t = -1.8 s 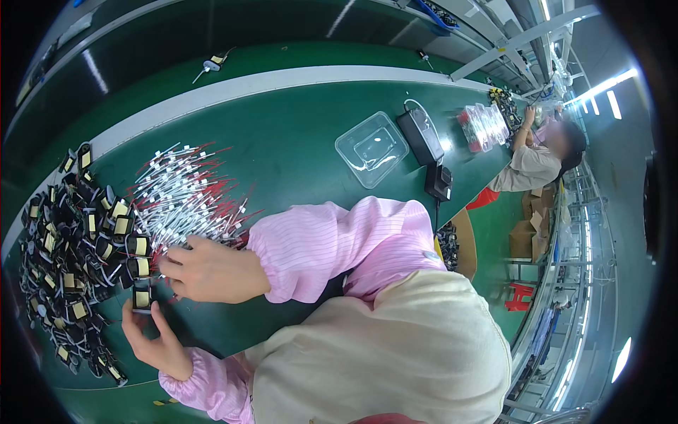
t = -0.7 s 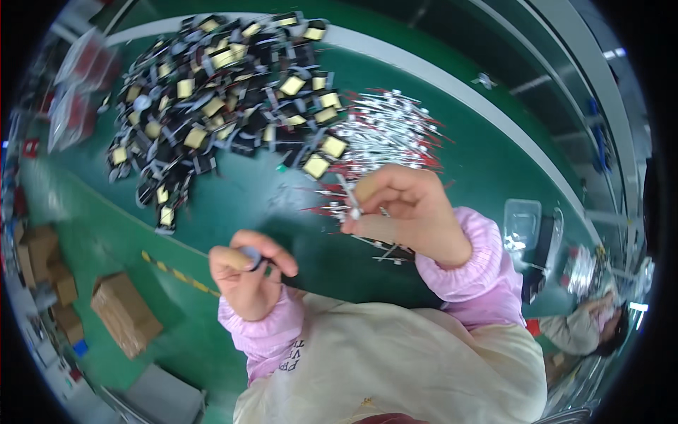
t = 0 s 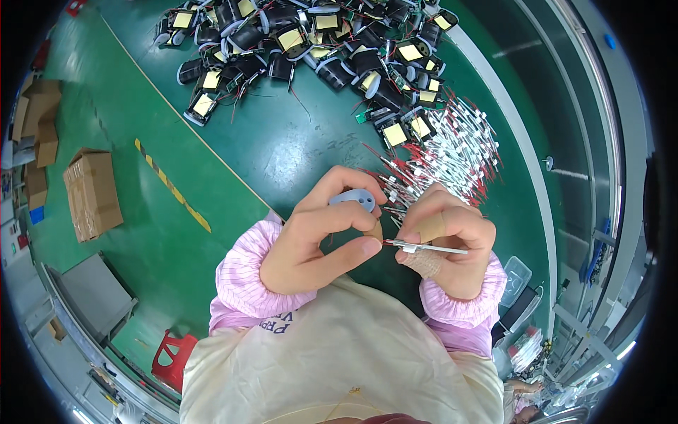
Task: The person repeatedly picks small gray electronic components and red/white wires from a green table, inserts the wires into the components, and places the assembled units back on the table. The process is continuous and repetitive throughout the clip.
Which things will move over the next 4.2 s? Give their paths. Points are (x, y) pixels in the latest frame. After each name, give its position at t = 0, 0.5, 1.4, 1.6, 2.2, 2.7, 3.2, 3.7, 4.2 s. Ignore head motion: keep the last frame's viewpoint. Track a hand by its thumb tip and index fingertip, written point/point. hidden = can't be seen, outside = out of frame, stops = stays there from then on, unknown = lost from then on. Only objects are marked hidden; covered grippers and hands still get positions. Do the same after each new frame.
black component with gray cap: (352, 202) (345, 208) (344, 227) (358, 243) (359, 255) (360, 258) (355, 250) (356, 247) (357, 245)
white stem with red wires: (420, 248) (417, 250) (465, 239) (457, 243) (443, 270) (440, 278) (431, 268) stops
left hand: (376, 248)/(376, 243) (365, 251)/(367, 249) (357, 241)/(358, 187) (369, 251)/(342, 169) (366, 261)/(343, 181) (364, 259)/(346, 183) (368, 257)/(349, 172) (363, 257)/(346, 175) (369, 260)/(350, 171)
right hand: (390, 259)/(404, 241) (390, 261)/(401, 242) (402, 245)/(416, 235) (395, 248)/(409, 237) (384, 260)/(399, 251) (387, 262)/(399, 255) (384, 253)/(394, 246) (381, 251)/(390, 243) (384, 251)/(394, 240)

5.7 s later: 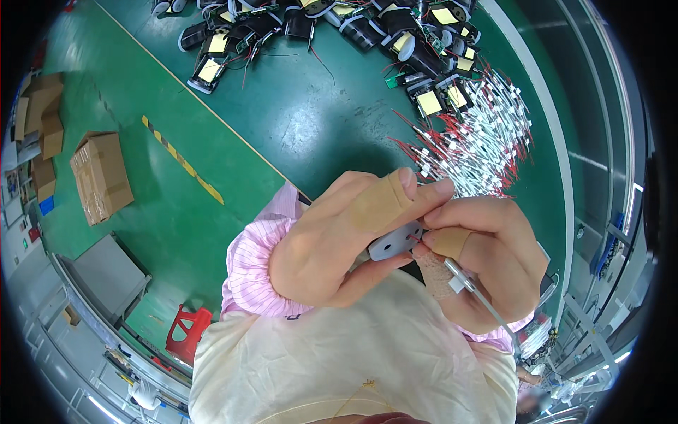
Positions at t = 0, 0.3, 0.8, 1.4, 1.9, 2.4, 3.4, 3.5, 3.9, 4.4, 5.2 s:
black component with gray cap: (395, 242) (389, 223) (381, 236) (377, 241) (398, 250) (405, 260) (583, 57) stops
white stem with red wires: (465, 282) (455, 229) (414, 232) (404, 236) (412, 248) (419, 258) hidden hidden hidden hidden hidden
black component with gray cap: (208, 73) (208, 73) (208, 73) (208, 73) (208, 73) (208, 73) (210, 75) (214, 87) (224, 158) (316, 151) (346, 197)
white stem with red wires: hidden hidden hidden hidden hidden hidden hidden hidden hidden (416, 202) (439, 230)
left hand: (397, 241)/(420, 154) (391, 224)/(399, 135) (393, 234)/(413, 190) (397, 283)/(393, 213) (384, 276)/(397, 221) (399, 272)/(407, 223) (206, 85)/(191, 83) (205, 90)/(194, 82) (224, 154)/(214, 128) (349, 197)/(357, 176) (372, 241)/(379, 238)
right hand: (414, 244)/(436, 229) (411, 247)/(433, 205) (424, 227)/(431, 215) (403, 248)/(414, 228) (413, 261)/(431, 246) (419, 267)/(441, 265) (509, 139)/(503, 135) (468, 155)/(466, 147) (435, 151)/(435, 143) (432, 214)/(437, 208) (435, 237)/(463, 217)

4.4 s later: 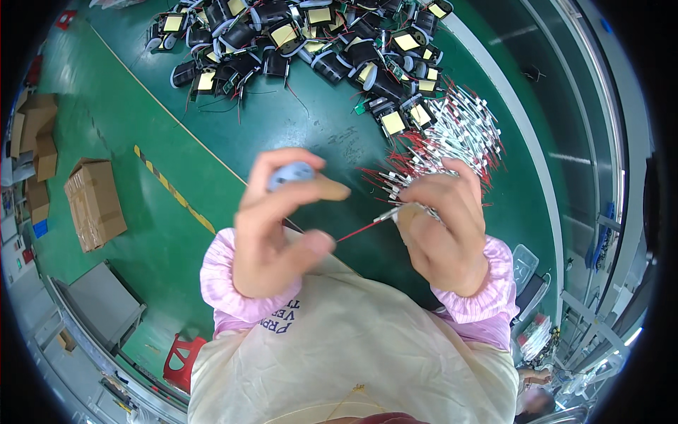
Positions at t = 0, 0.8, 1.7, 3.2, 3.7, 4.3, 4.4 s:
black component with gray cap: (291, 177) (318, 214) (321, 223) (354, 244) (353, 242) (357, 248) (357, 248)
white stem with red wires: (386, 216) (403, 239) (427, 256) (431, 265) (425, 263) (420, 267) (417, 270)
left hand: (324, 216)/(329, 197) (346, 253)/(351, 249) (356, 262)/(367, 251) (361, 247)/(344, 184) (354, 248)/(344, 175) (349, 251)/(371, 200) (350, 250)/(373, 203)
right hand: (402, 226)/(404, 220) (403, 245)/(423, 224) (375, 265)/(379, 250) (384, 253)/(397, 242) (384, 248)/(396, 240) (384, 251)/(396, 243) (382, 253)/(394, 245)

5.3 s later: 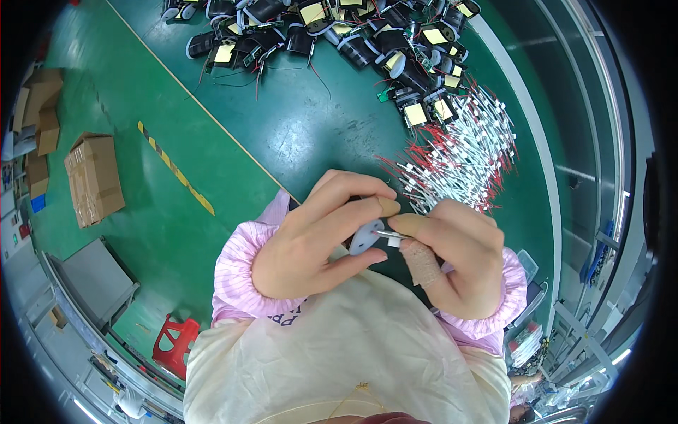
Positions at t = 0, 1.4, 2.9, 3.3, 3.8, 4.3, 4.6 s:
black component with gray cap: (364, 236) (369, 241) (594, 197) stops
white stem with red wires: (394, 237) (404, 236) (589, 205) stops
black component with gray cap: (200, 45) (200, 45) (199, 63) (213, 59) (412, 180) (440, 242) (434, 241)
white stem with red wires: hidden hidden hidden hidden (492, 228) (464, 277) (462, 276)
left hand: (381, 254)/(390, 209) (378, 266)/(371, 231) (189, 61)/(187, 48) (201, 59)/(186, 44) (340, 146)/(379, 139) (426, 269)/(445, 256) (424, 269)/(436, 262)
right hand: (401, 247)/(403, 226) (396, 257)/(412, 252) (431, 191)/(431, 184) (454, 193)/(453, 181) (489, 236)/(497, 222) (452, 277)/(462, 269) (455, 275)/(460, 270)

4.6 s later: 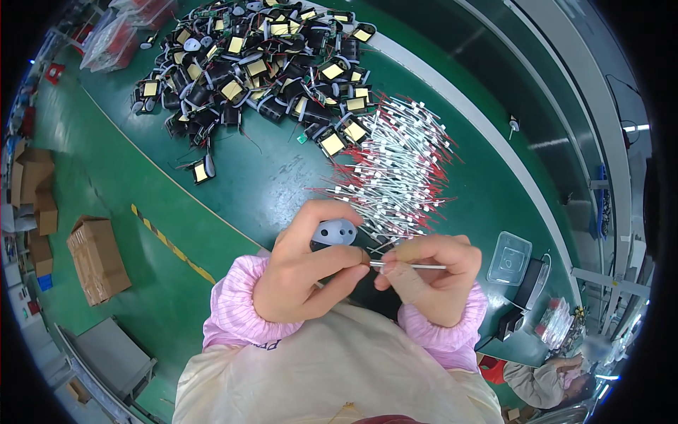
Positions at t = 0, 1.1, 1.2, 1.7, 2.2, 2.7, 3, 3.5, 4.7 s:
black component with gray cap: (334, 234) (307, 222) (311, 223) (304, 227) (304, 239) (314, 249) (317, 253) (319, 254) (309, 250)
white stem with red wires: (394, 265) (416, 249) (434, 234) (405, 256) (400, 279) (391, 282) (388, 285) (386, 288) (382, 290)
left hand: (356, 268)/(361, 258) (342, 259)/(359, 241) (340, 255)/(362, 228) (341, 255)/(312, 226) (339, 265)/(325, 241) (340, 272)/(330, 253) (338, 275)/(331, 256) (338, 278)/(337, 261) (338, 284)/(338, 263)
right hand: (383, 265)/(387, 259) (367, 255)/(371, 246) (386, 242)/(392, 231) (358, 256)/(363, 243) (348, 274)/(355, 256) (341, 276)/(354, 255) (340, 276)/(354, 258) (342, 276)/(354, 257) (341, 269)/(352, 253)

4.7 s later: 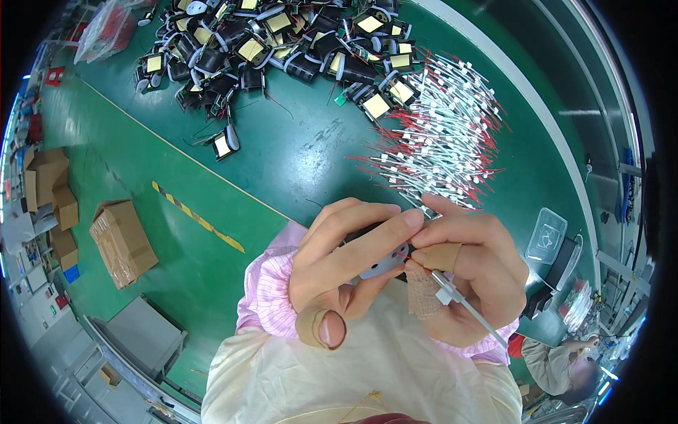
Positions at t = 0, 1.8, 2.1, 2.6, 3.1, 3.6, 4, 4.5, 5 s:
black component with gray cap: (382, 260) (379, 262) (378, 250) (384, 256) (385, 241) (377, 228) (376, 240) (370, 231) (534, 79)
white stem with red wires: (450, 290) (448, 283) (430, 259) (416, 246) (406, 236) (410, 234) (397, 240) (395, 232) hidden
left hand: (392, 273)/(405, 262) (391, 279)/(408, 258) (391, 253)/(396, 218) (387, 240)/(397, 214) (385, 245)/(389, 216) (369, 237)/(374, 202) (376, 248)/(373, 219) (365, 246)/(366, 209) (237, 160)/(226, 132)
right hand: (402, 263)/(420, 249) (400, 266)/(416, 247) (399, 263)/(412, 236) (405, 271)/(419, 255) (409, 245)/(410, 225) (405, 242)/(412, 232) (394, 244)/(403, 240) (392, 237)/(396, 230) (562, 107)/(551, 95)

